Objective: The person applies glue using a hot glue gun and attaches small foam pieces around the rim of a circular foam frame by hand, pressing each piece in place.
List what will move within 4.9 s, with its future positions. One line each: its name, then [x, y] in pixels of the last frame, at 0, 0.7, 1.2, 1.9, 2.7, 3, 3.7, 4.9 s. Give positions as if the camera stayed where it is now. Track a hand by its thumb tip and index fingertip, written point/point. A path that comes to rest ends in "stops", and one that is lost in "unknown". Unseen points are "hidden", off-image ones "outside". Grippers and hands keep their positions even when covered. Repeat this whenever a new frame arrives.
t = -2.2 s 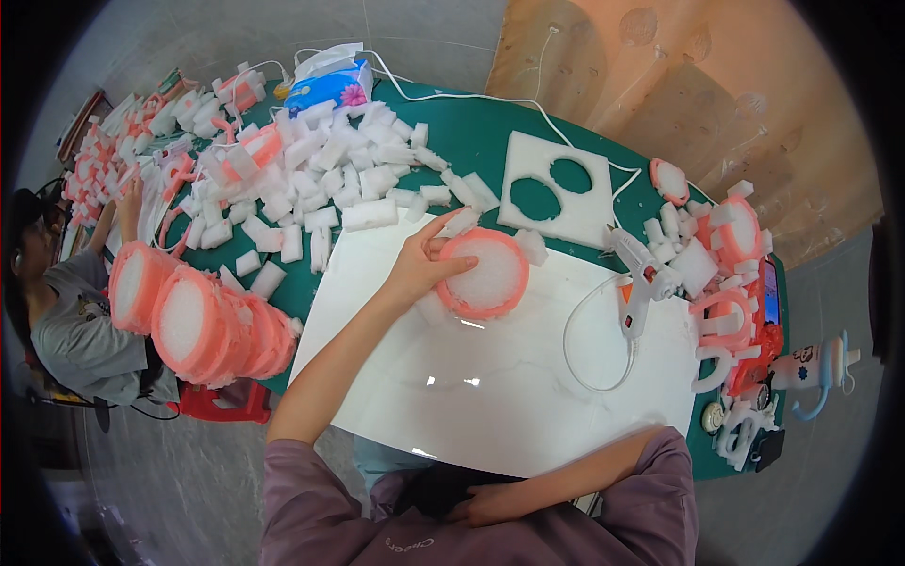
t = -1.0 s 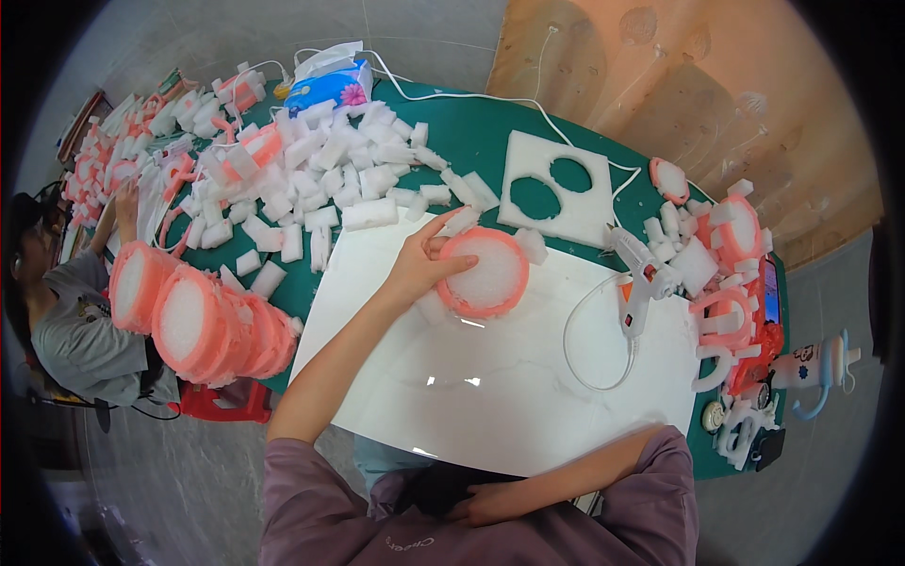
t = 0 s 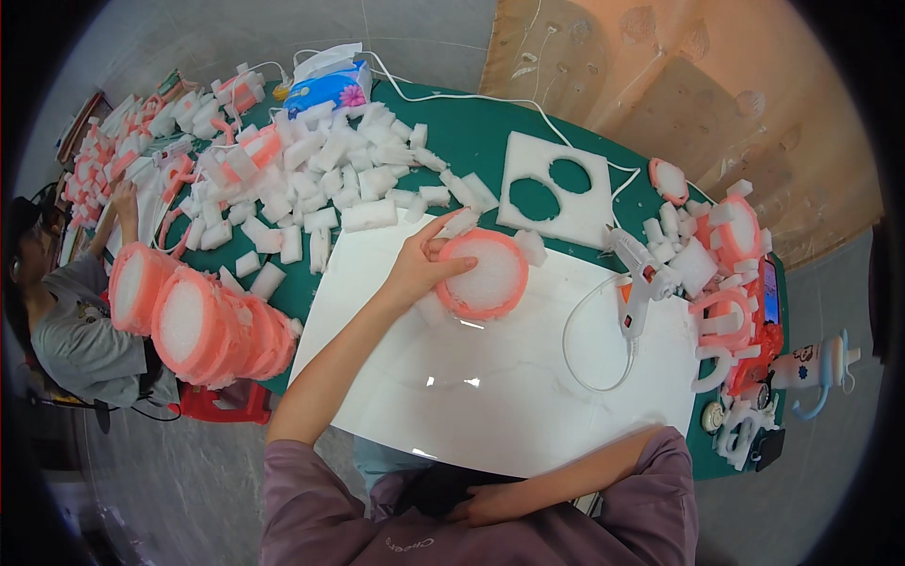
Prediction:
pink-rimmed circular foam frame: [481, 273] [482, 274] [481, 274] [482, 275] [482, 276] [482, 279] [482, 283] [481, 237]
left hand: [472, 263]/[463, 213] [472, 263]/[463, 214] [472, 264]/[463, 214] [472, 264]/[463, 214] [473, 265]/[465, 216] [474, 266]/[469, 218] [473, 271]/[472, 223] [457, 242]/[434, 178]
right hand: [477, 529]/[460, 526] [478, 528]/[461, 524] [476, 528]/[460, 525] [477, 527]/[458, 522] [478, 528]/[460, 523] [478, 528]/[460, 523] [476, 527]/[459, 524] [505, 277]/[505, 264]

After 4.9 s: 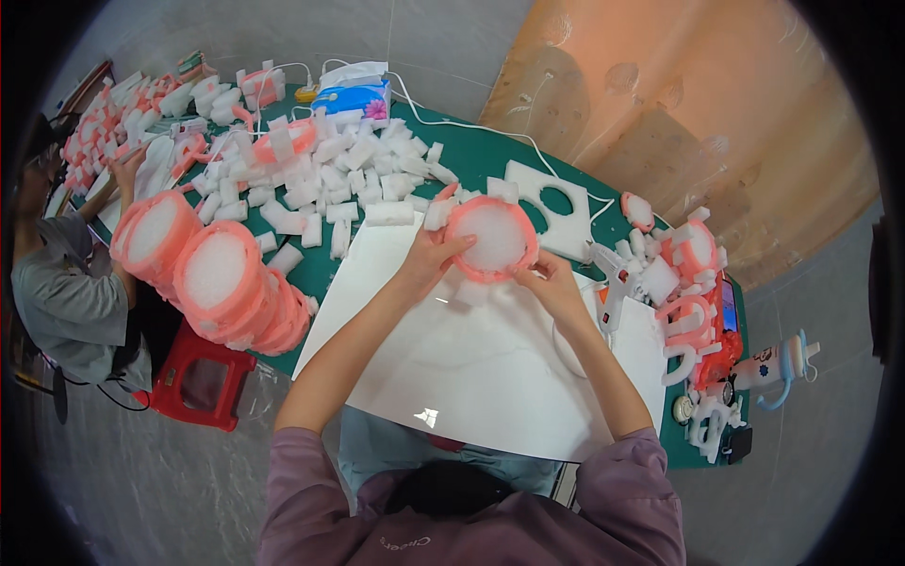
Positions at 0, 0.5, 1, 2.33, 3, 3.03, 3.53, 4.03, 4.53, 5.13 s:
pink-rimmed circular foam frame: [491, 238] [518, 207] [493, 257] [497, 263] [468, 256] [466, 255] [456, 253] stops
white hot glue gun: [617, 276] [617, 276] [617, 276] [623, 268] [547, 279] [543, 279] [544, 283] stops
left hand: [473, 238]/[452, 187] [387, 183]/[408, 160] [470, 248]/[478, 218] [475, 267]/[485, 235] [453, 266]/[455, 233] [451, 267]/[453, 233] [436, 264]/[435, 231] [441, 275]/[437, 241] stops
right hand: [509, 271]/[507, 263] [550, 220]/[554, 200] [505, 262]/[501, 226] [607, 293]/[612, 284] [533, 319]/[529, 290] [531, 320]/[527, 292] [529, 322]/[523, 303] [525, 327]/[521, 311] stops

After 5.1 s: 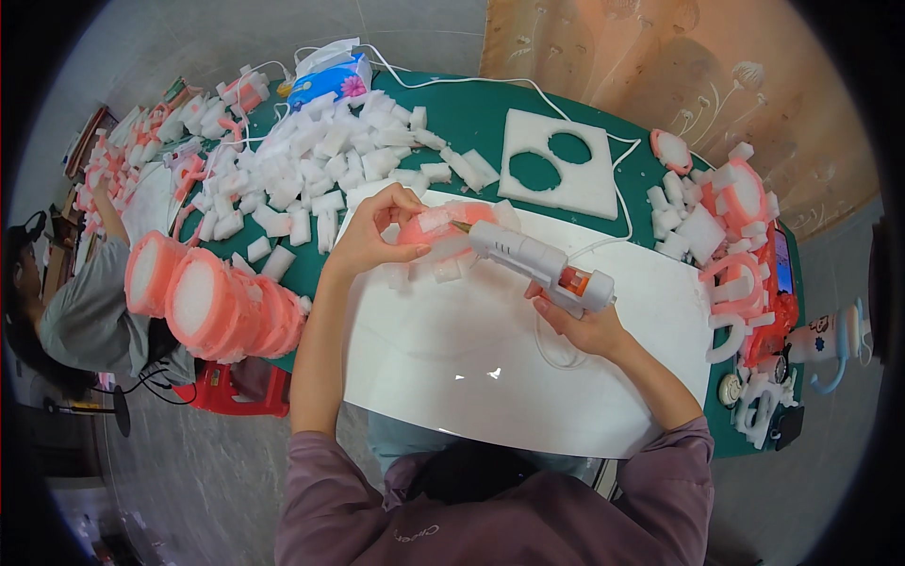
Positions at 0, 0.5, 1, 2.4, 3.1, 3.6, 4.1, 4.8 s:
white hot glue gun: [536, 262] [547, 258] [645, 209] [640, 231] stops
small white foam block: hidden hidden hidden [411, 141] [417, 138] [513, 144] [475, 205] [460, 212]
left hand: [425, 253]/[411, 218] [424, 248]/[414, 213] [425, 245]/[415, 211] [455, 255]/[450, 223] [455, 255]/[450, 221] [449, 250]/[442, 218] [441, 247]/[432, 216] [440, 243]/[429, 214]
right hand: [535, 311]/[530, 291] [555, 308]/[552, 286] [631, 249]/[629, 241] [409, 141]/[385, 137] [385, 141]/[386, 127] [511, 131]/[506, 107] [483, 188]/[486, 180] [473, 200]/[466, 189]

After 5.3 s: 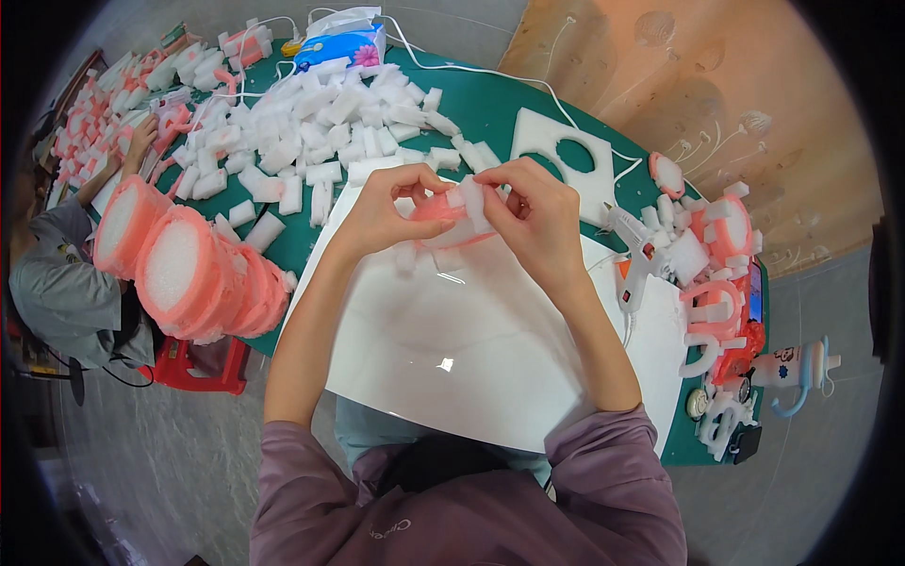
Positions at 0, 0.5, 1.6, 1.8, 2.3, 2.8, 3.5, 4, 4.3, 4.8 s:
left hand: [446, 229]/[441, 200] [437, 221]/[427, 195] [430, 224]/[420, 196] [431, 225]/[425, 190] [439, 227]/[454, 177] [434, 228]/[452, 178] [439, 235]/[454, 176] [439, 237]/[447, 201] [437, 232]/[445, 200] [441, 246]/[454, 192]
right hand: [491, 196]/[485, 184] [479, 197]/[469, 182] [486, 228]/[468, 195] [491, 228]/[467, 192] [490, 228]/[469, 194] [486, 229]/[470, 196] [490, 238]/[477, 209] stops

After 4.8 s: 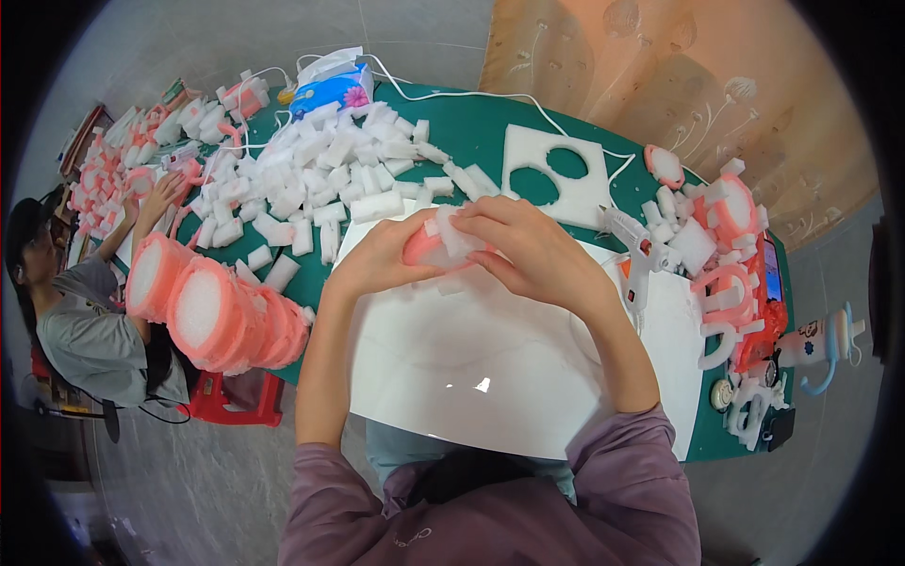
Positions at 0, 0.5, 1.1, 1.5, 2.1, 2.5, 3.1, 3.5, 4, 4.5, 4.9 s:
small white foam block: [455, 233] [457, 233] [458, 230] [456, 231] [457, 238] [458, 238] [460, 217] [454, 209] [462, 212] [466, 220] [460, 234]
left hand: [440, 270]/[446, 217] [437, 270]/[443, 219] [408, 230]/[436, 191] [427, 238]/[439, 200] [435, 247]/[446, 214] [439, 246]/[457, 228] [443, 260]/[454, 235] [445, 259]/[452, 233] [450, 263]/[458, 240] [380, 200]/[381, 163] [371, 278]/[391, 231]
right hand: [479, 258]/[464, 229] [476, 260]/[464, 232] [480, 256]/[463, 226] [475, 259]/[464, 233] [472, 262]/[452, 223] [467, 261]/[454, 220] [505, 212]/[492, 191] [481, 225]/[496, 210] [469, 235]/[484, 195] [472, 239]/[480, 202] [477, 245]/[482, 213]

